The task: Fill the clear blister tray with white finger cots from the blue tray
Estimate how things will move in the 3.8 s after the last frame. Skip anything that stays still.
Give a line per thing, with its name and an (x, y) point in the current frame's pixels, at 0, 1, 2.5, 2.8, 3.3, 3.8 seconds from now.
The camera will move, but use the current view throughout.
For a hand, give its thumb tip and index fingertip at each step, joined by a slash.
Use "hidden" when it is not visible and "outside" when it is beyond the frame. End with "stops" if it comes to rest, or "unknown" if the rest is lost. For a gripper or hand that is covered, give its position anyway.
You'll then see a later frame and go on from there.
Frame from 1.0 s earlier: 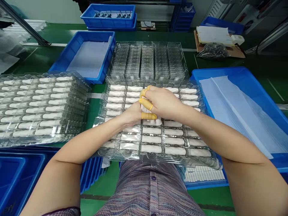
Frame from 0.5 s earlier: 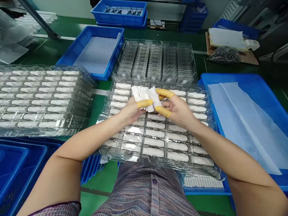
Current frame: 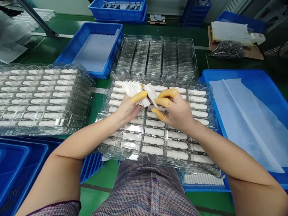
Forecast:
bunch of white finger cots: (134, 92) (133, 87) (77, 93) (79, 96) (57, 114) (69, 123)
single white finger cot: (152, 95) (152, 95) (95, 91) (97, 92) (77, 108) (95, 117)
left hand: (149, 91)/(146, 87) (142, 84)/(140, 82) (93, 90)/(87, 85) (94, 92)/(88, 85) (72, 110)/(70, 106) (92, 125)/(89, 118)
right hand: (155, 106)/(154, 103) (154, 102)/(156, 99) (119, 108)/(117, 109) (115, 109)/(117, 106) (115, 110)/(115, 104) (102, 127)/(102, 114)

